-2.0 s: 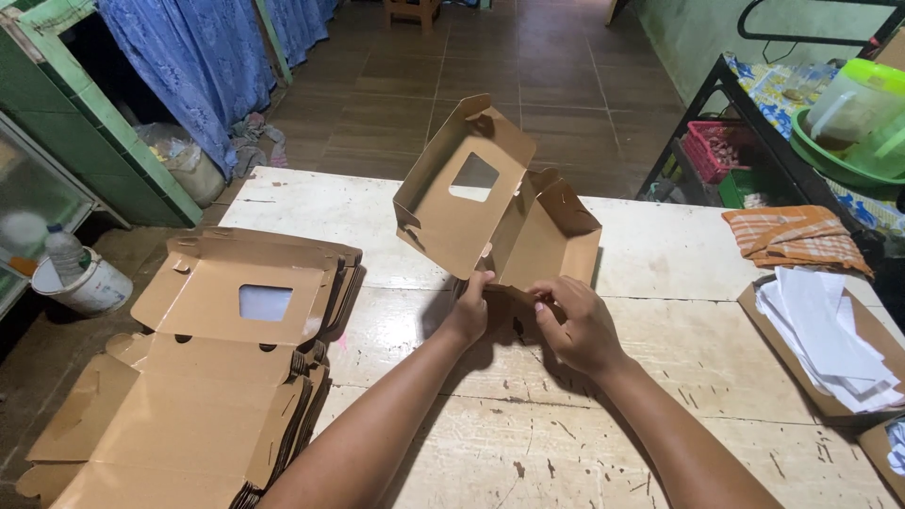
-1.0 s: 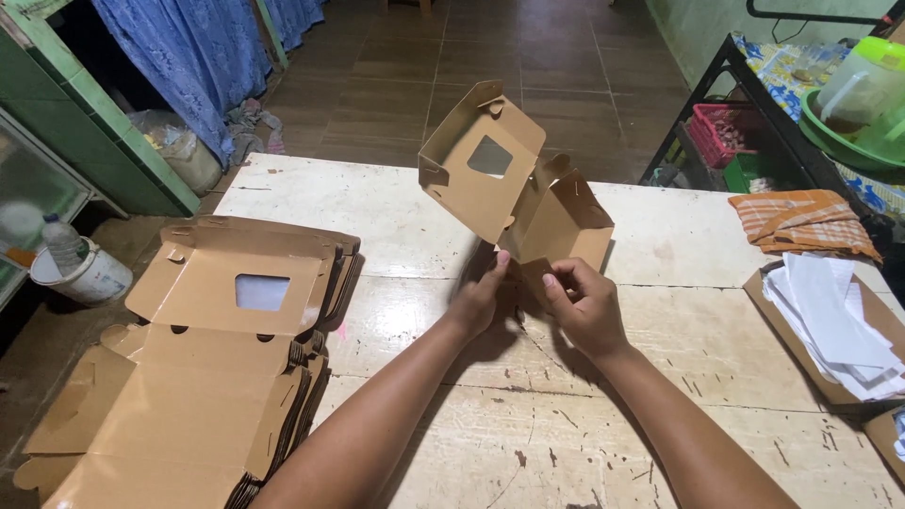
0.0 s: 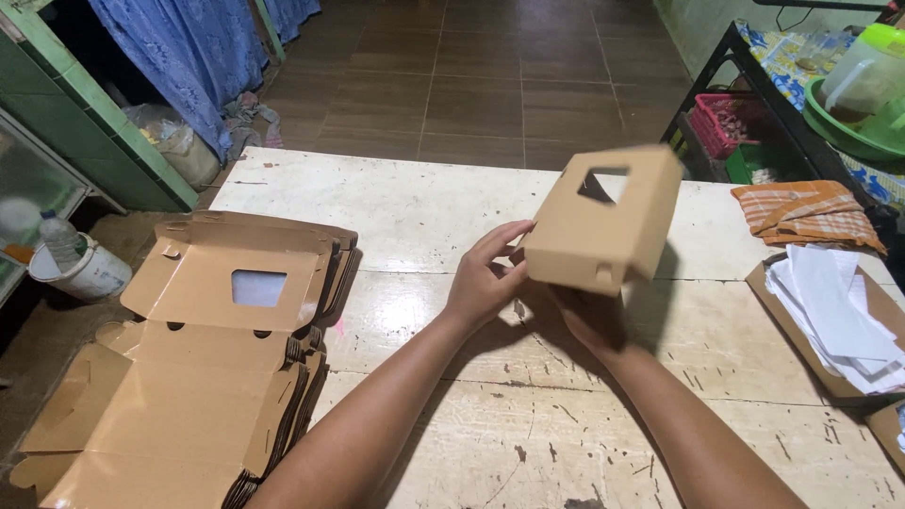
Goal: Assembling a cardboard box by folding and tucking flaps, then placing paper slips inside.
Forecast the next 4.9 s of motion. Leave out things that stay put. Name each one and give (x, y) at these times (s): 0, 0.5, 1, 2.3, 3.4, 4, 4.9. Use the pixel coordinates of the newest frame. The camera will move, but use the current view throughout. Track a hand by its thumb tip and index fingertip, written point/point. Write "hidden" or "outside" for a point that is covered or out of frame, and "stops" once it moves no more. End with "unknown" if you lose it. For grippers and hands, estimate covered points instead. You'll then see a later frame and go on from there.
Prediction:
brown cardboard box with window lid: (601, 219) (610, 238) (611, 237) (552, 183) (556, 183) (532, 192) (540, 217)
left hand: (538, 266)/(534, 221) (534, 268)/(534, 226) (533, 261)/(531, 224) (498, 240)/(502, 278) (518, 246)/(519, 266) (459, 225)/(476, 238) (459, 220)/(480, 250)
right hand: (548, 262)/(546, 265) (543, 251)/(545, 253) (535, 245)/(541, 247) (540, 272)/(531, 260) (536, 274)/(537, 270) (528, 293)/(525, 266) (619, 246)/(604, 235)

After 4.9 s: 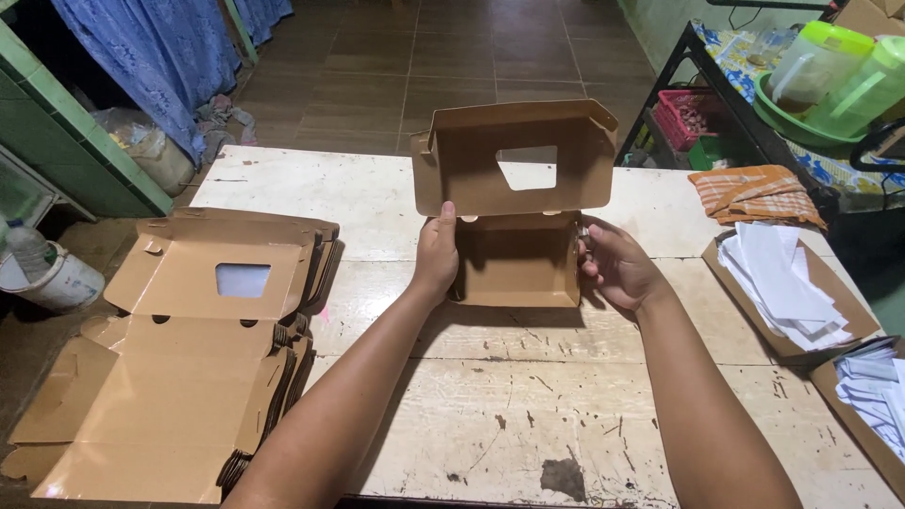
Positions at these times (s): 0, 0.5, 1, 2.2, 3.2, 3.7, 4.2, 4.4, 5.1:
brown cardboard box with window lid: (515, 205) (506, 242) (481, 231) (494, 198) (480, 197) (484, 194) (484, 193) (490, 197) (532, 176)
left hand: (439, 211)/(460, 238) (435, 203)/(377, 179) (424, 206)/(414, 214) (527, 281)/(519, 264) (522, 271)/(521, 263) (520, 275)/(517, 265) (522, 275)/(523, 261) (531, 296)/(528, 267) (519, 261)/(525, 253)
right hand: (588, 229)/(574, 220) (584, 234)/(573, 216) (563, 246)/(550, 219) (537, 262)/(541, 243) (540, 258)/(543, 237) (537, 259)/(538, 240) (529, 260)/(536, 237) (536, 238)/(539, 241) (573, 235)/(565, 258)

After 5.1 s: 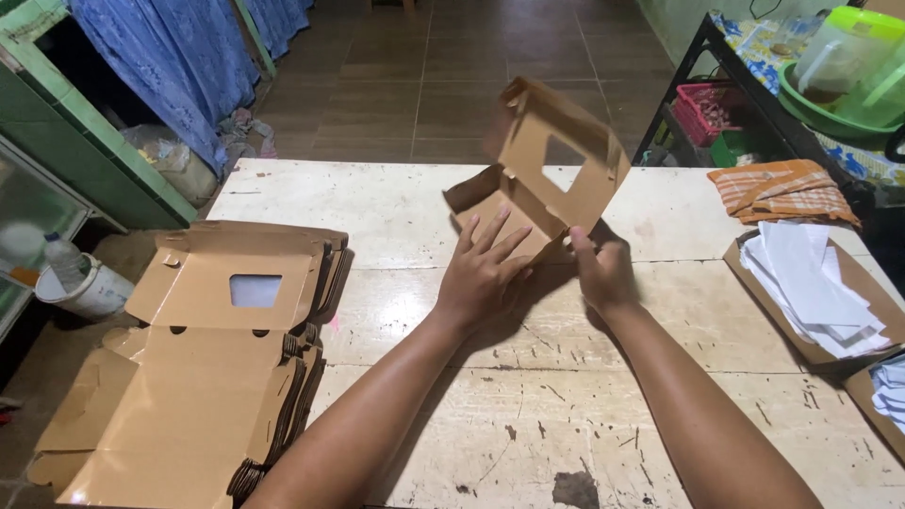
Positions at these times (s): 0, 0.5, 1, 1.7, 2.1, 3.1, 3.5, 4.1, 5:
brown cardboard box with window lid: (540, 181) (516, 192) (478, 217) (474, 212) (474, 212) (462, 216) (470, 225) (527, 236) (557, 239)
left hand: (528, 268)/(534, 259) (545, 285)/(538, 242) (528, 271)/(505, 258) (518, 258)/(512, 264) (514, 255)/(511, 261) (511, 251)/(507, 260) (521, 267)/(525, 259) (459, 228)/(431, 190) (488, 245)/(483, 239)
right hand: (584, 240)/(576, 264) (599, 226)/(603, 217) (546, 254)/(542, 249) (533, 257)/(541, 254) (525, 261)/(535, 252) (526, 257)/(526, 248) (532, 255)/(539, 248) (594, 239)/(618, 244) (604, 241)/(612, 232)

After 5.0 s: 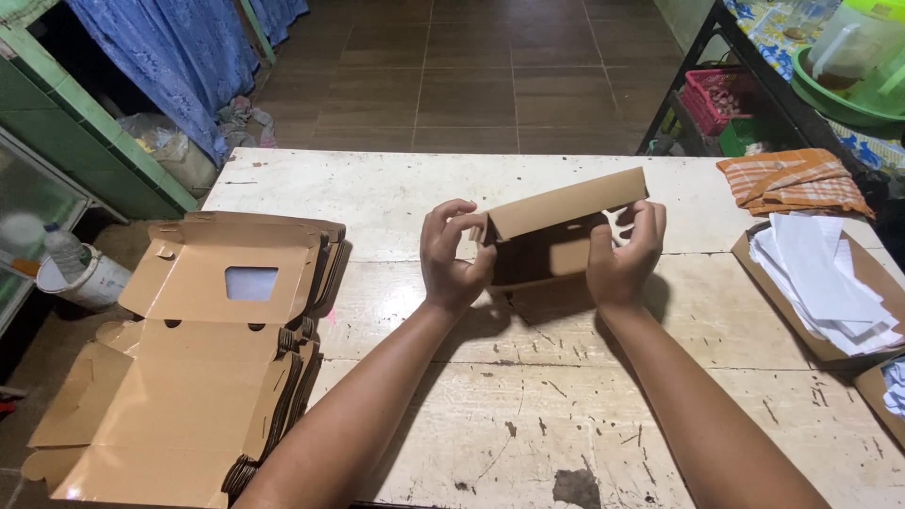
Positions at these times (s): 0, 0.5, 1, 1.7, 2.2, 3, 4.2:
brown cardboard box with window lid: (559, 229) (579, 232) (587, 227) (587, 230) (589, 228) stops
left hand: (487, 236)/(482, 229) (508, 246)/(505, 238) (514, 246)/(512, 238) (516, 247)/(513, 238) (520, 247)/(514, 240) (518, 246)/(515, 239) (521, 245)/(522, 235)
right hand: (607, 231)/(616, 222) (523, 275)/(549, 258) (539, 247)/(545, 253) (535, 249)/(539, 255) (538, 246)/(543, 255) stops

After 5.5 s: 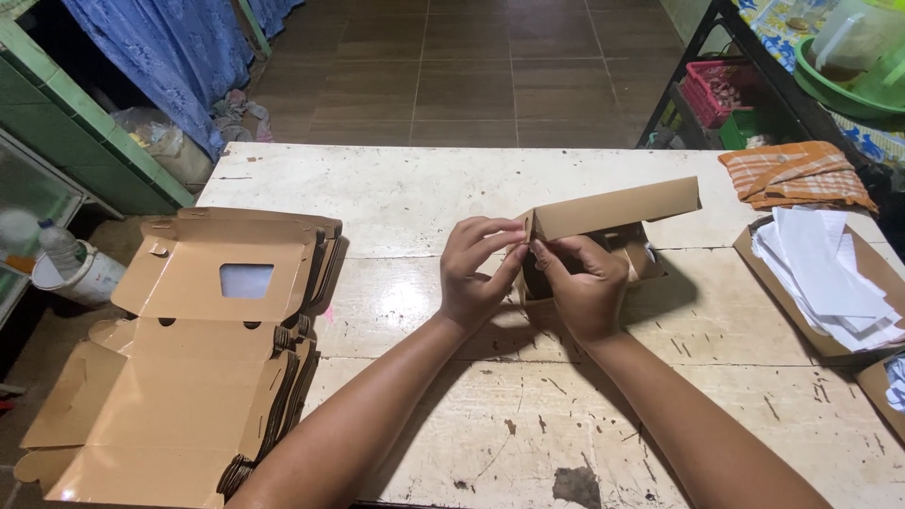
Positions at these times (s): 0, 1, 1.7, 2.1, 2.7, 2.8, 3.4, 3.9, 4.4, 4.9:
brown cardboard box with window lid: (605, 230) (606, 233) (542, 227) (552, 247) (538, 253) (534, 255) (519, 260) (525, 249) (543, 242) (563, 238)
wide white paper sheet: hidden hidden hidden hidden hidden hidden (821, 256) outside (517, 299) (553, 284)
left hand: (528, 245)/(526, 234) (544, 262)/(543, 238) (472, 208)/(466, 191) (491, 254)/(486, 184) (492, 254)/(501, 214) (487, 259)/(495, 223) (488, 244)/(483, 230) (488, 248)/(487, 222) (483, 248)/(495, 219) (491, 253)/(505, 224)
right hand: (536, 238)/(541, 240) (546, 245)/(548, 255) (613, 210)/(596, 197) (579, 267)/(578, 241) (688, 196)/(710, 142) (762, 181)/(776, 138) (816, 257)/(848, 252) outside (522, 327)/(531, 320) (489, 321)/(508, 326)

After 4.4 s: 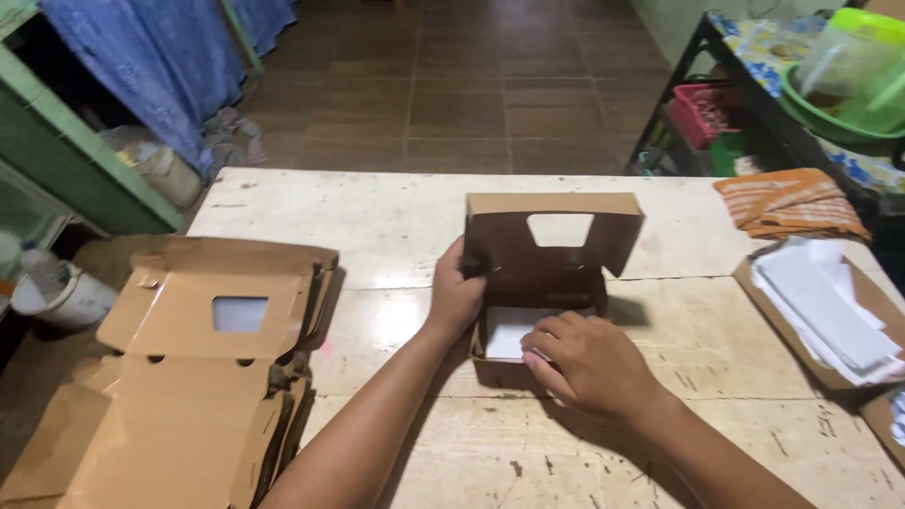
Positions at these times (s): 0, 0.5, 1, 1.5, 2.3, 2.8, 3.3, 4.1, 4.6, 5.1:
brown cardboard box with window lid: (546, 271) (566, 269) (553, 274) (514, 268) (518, 266) (532, 273) (551, 275) (538, 264) (543, 250) (584, 262)
wide white paper sheet: (520, 329) (557, 316) (548, 314) (538, 324) (541, 322) (548, 326) (524, 326) (514, 287) hidden hidden
small white paper slip: hidden hidden hidden hidden outside outside (530, 284) (556, 281) hidden hidden
left hand: (484, 278)/(497, 248) (493, 283)/(507, 254) (513, 273)/(510, 250) (482, 274)/(478, 250) (484, 267)/(484, 244) (473, 291)/(489, 252) (491, 276)/(503, 247) (476, 246)/(470, 221) (501, 285)/(483, 206) (520, 314)/(530, 232)
right hand: (527, 360)/(534, 351) (493, 355)/(512, 359) (500, 368)/(525, 352) outside outside outside (552, 297)/(547, 285) (598, 313)/(631, 218) (588, 301)/(599, 231) (554, 308)/(555, 252)

